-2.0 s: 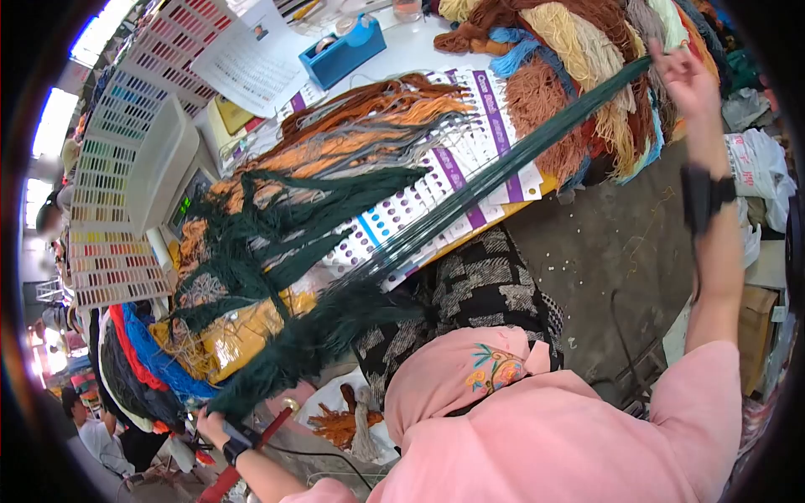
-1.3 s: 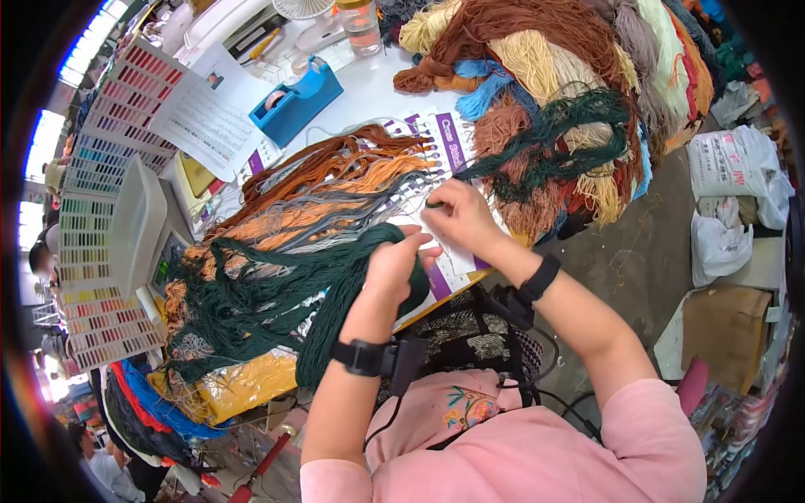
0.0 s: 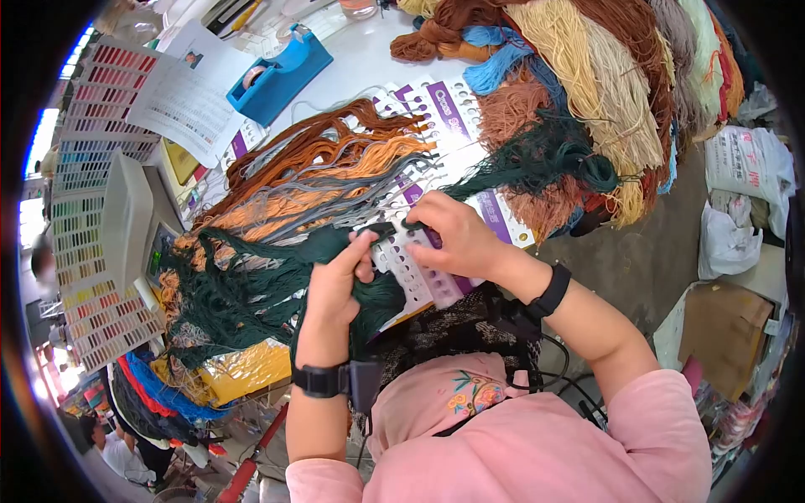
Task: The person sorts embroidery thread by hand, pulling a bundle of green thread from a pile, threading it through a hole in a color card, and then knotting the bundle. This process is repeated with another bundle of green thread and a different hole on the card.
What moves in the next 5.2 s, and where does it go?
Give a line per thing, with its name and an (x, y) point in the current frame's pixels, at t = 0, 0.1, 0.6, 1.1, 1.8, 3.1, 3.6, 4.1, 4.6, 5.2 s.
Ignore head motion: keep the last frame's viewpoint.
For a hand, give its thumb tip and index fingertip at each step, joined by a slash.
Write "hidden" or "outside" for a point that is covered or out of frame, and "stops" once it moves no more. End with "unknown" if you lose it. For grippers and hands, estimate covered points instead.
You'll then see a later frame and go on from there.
large dark green thread skein: (358, 283) (358, 289) (366, 284) (245, 324) (244, 334) (315, 455) (326, 458) stops
dark green thread bundle: (535, 157) (530, 158) (486, 186) (309, 253) (298, 264) (284, 285) stops
left hand: (365, 238)/(369, 241) (341, 243)/(354, 227) (377, 236)/(389, 233) (179, 289)/(187, 285) (199, 295)/(208, 295) (330, 454)/(337, 438) (330, 450)/(342, 432) (325, 447)/(336, 433) (329, 448)/(331, 433) (313, 445)/(330, 431)
right hand: (422, 243)/(417, 218) (424, 237)/(418, 215) (415, 228)/(403, 231) (413, 237)/(405, 229) (401, 242)/(391, 219) (355, 451)/(353, 453) (360, 455)/(359, 459) (358, 448)/(351, 446) (350, 455)/(342, 449) (347, 449)/(339, 444)

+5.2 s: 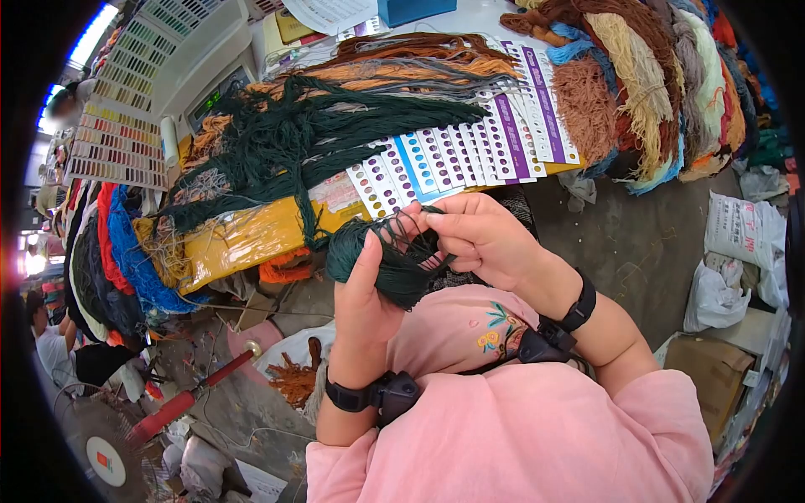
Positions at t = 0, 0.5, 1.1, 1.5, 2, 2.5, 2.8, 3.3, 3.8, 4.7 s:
left hand: (367, 234)/(404, 214) (388, 239)/(406, 216) (359, 236)/(415, 218) (374, 241)/(413, 223) (391, 243)/(408, 236) (352, 235)/(409, 209) (370, 238)/(413, 205) (368, 233)/(407, 206) (356, 237)/(409, 209) (386, 239)/(408, 225)
right hand: (434, 220)/(420, 220) (423, 245)/(417, 244) (421, 255)/(420, 260) (423, 251)/(412, 249) (426, 248)/(421, 255) (436, 218)/(424, 229) (406, 248)/(398, 246) (416, 245)/(399, 240) (418, 249)/(410, 259) (433, 239)/(421, 243)

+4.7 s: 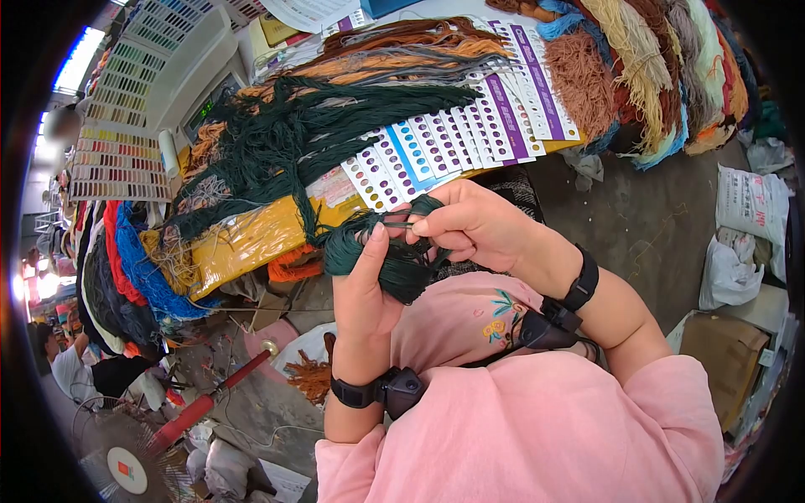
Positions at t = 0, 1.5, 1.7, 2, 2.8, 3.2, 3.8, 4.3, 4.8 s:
large dark green thread skein: (377, 258) (232, 285) (328, 141) (456, 91) (461, 84) (467, 84) (474, 84) (480, 90) (353, 123)
dark green thread bundle: hidden (681, 115) (636, 98) (641, 84) (619, 85) (621, 83) (609, 96) (584, 99) (421, 81)
white and purple thread card: hidden (525, 111) (525, 111) (525, 111) (509, 103) (520, 105) (518, 119) (524, 123) (524, 123)
left hand: (374, 230)/(397, 214) (162, 268)/(161, 263) (296, 86)/(318, 77) (510, 80)/(508, 82) (500, 83)/(504, 88) (496, 78)/(495, 80) (476, 62)/(484, 62) (503, 75)/(509, 80) (299, 54)/(308, 56)
right hand: (421, 227)/(410, 231) (751, 76)/(749, 75) (618, 26)/(615, 27) (527, 67)/(531, 65) (512, 102)/(515, 80) (521, 88)/(524, 76) (520, 99)/(515, 80) (522, 83)/(513, 81) (515, 90)/(509, 83)

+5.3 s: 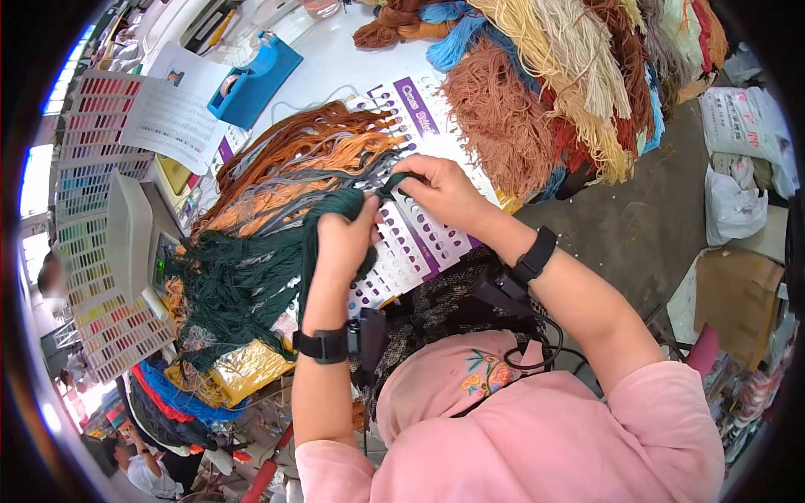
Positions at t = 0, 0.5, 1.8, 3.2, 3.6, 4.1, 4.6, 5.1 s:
large dark green thread skein: (333, 220) (229, 344) (308, 430) (319, 432) (319, 429) (322, 435) stops
dark green thread bundle: (283, 251) (285, 246) (275, 269) stops
left hand: (373, 203)/(375, 201) (146, 334)/(152, 332) (312, 418)/(318, 405) (319, 416)/(318, 405) (316, 411)/(319, 407) (305, 417)/(322, 404) (316, 420)/(324, 410) (316, 418)/(325, 411)
right hand: (403, 190)/(394, 179) (397, 207)/(390, 185) (332, 422)/(329, 424) (338, 424)/(342, 428) (339, 419)/(336, 419) (338, 419)/(330, 415) (342, 424)/(339, 423) (343, 428)/(345, 428)

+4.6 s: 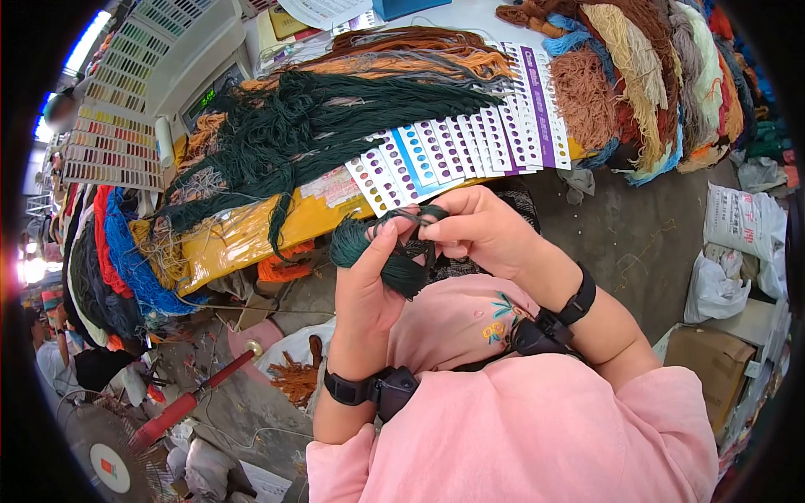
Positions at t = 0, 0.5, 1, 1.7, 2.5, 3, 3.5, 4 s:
left hand: (383, 227)/(404, 215) (383, 227)/(403, 218) (372, 223)/(413, 209) (391, 225)/(405, 211) (365, 223)/(408, 216) (366, 221)/(416, 205) (364, 221)/(418, 207) (385, 224)/(406, 210)
right hand: (431, 228)/(422, 231) (432, 232)/(427, 241) (419, 234)/(408, 231) (423, 230)/(422, 233) (439, 221)/(432, 221) (417, 239)/(414, 239) (431, 229)/(415, 226) (433, 228)/(428, 230)

